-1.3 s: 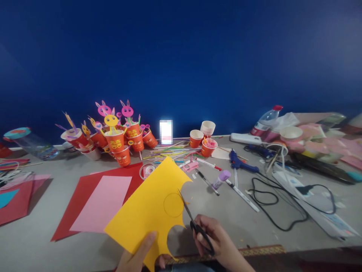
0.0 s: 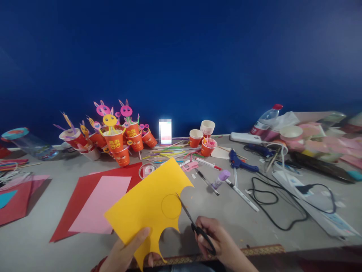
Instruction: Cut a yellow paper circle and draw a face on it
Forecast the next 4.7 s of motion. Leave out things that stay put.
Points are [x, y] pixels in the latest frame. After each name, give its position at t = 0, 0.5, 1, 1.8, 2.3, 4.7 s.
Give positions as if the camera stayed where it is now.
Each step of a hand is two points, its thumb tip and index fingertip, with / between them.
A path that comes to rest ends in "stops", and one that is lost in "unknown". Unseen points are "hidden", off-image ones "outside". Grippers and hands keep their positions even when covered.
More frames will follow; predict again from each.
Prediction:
yellow paper sheet: [150, 211] [152, 210] [153, 209] [155, 207] [156, 207] [160, 189]
black-handled scissors: [191, 221] [191, 221] [193, 222] [195, 225] [196, 227] [185, 218]
left hand: [151, 225]/[154, 244] [151, 226]/[153, 247] [151, 226]/[151, 249] [147, 223]/[150, 245] [145, 224]/[150, 240] [169, 205]/[166, 229]
right hand: [197, 233]/[201, 240] [197, 234]/[202, 238] [199, 236]/[203, 240] [201, 238]/[206, 241] [198, 241]/[207, 243] [191, 233]/[191, 236]

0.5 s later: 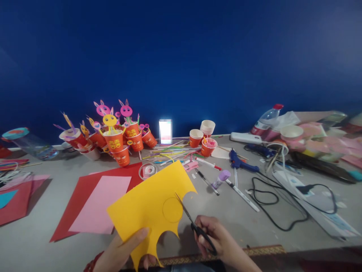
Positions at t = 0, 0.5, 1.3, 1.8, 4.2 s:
yellow paper sheet: [152, 210] [153, 209] [155, 207] [156, 207] [160, 189]
black-handled scissors: [191, 221] [193, 223] [195, 225] [196, 228] [185, 218]
left hand: [150, 226]/[153, 247] [150, 226]/[151, 250] [147, 223]/[150, 245] [145, 224]/[150, 240] [169, 205]/[166, 230]
right hand: [197, 235]/[202, 239] [199, 236]/[203, 240] [201, 238]/[206, 242] [198, 242]/[207, 244] [191, 233]/[191, 237]

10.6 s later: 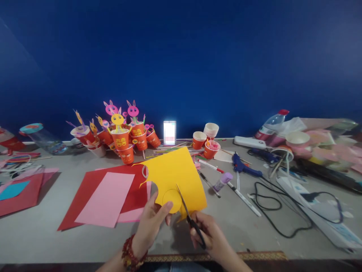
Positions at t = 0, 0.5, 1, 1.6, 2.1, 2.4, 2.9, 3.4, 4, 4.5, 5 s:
yellow paper sheet: [176, 179] [180, 183] [181, 184] [182, 184] [184, 186] [185, 186] [187, 187] [189, 188] [192, 190] stops
right hand: [188, 227]/[195, 233] [193, 230]/[195, 233] [192, 229]/[194, 234] [192, 229]/[195, 234] [191, 231]/[196, 237] [191, 232]/[197, 237] [192, 232]/[199, 236] [191, 235]/[200, 237] [188, 234]/[197, 235] [195, 233]/[197, 237] [188, 230]/[182, 239]

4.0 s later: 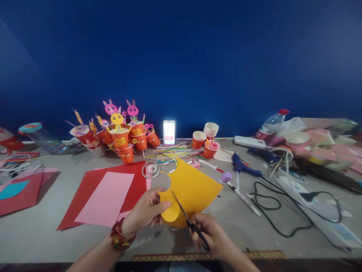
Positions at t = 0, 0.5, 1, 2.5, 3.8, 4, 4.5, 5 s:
yellow paper sheet: [191, 190] [193, 191] [194, 189] [197, 195] [198, 199] [196, 199] [191, 204] [191, 206]
left hand: [173, 202]/[170, 203] [172, 201]/[170, 197] [171, 195]/[172, 197] [176, 197]/[179, 198] [177, 200]/[178, 201] [173, 195]/[172, 199] [174, 198]/[169, 212] [178, 203]/[172, 216]
right hand: [188, 234]/[196, 234] [194, 233]/[197, 236] [187, 229]/[181, 238] [190, 231]/[189, 234] [192, 235]/[192, 239] [191, 231]/[188, 237] [189, 233]/[187, 239] [189, 236]/[187, 235]

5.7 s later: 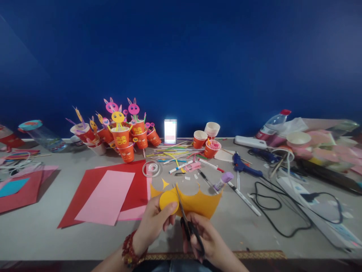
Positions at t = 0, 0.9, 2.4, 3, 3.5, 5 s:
yellow paper sheet: [192, 204] [191, 204] [190, 204] [188, 207] [188, 208] [188, 211]
left hand: [178, 200]/[174, 214] [177, 200]/[174, 214] [177, 201]/[172, 215] [177, 202]/[171, 215] [176, 202]/[170, 215] [177, 208]/[169, 218]
right hand: [191, 237]/[186, 233] [190, 232]/[186, 231] [190, 226]/[190, 232] [192, 230]/[191, 234] stops

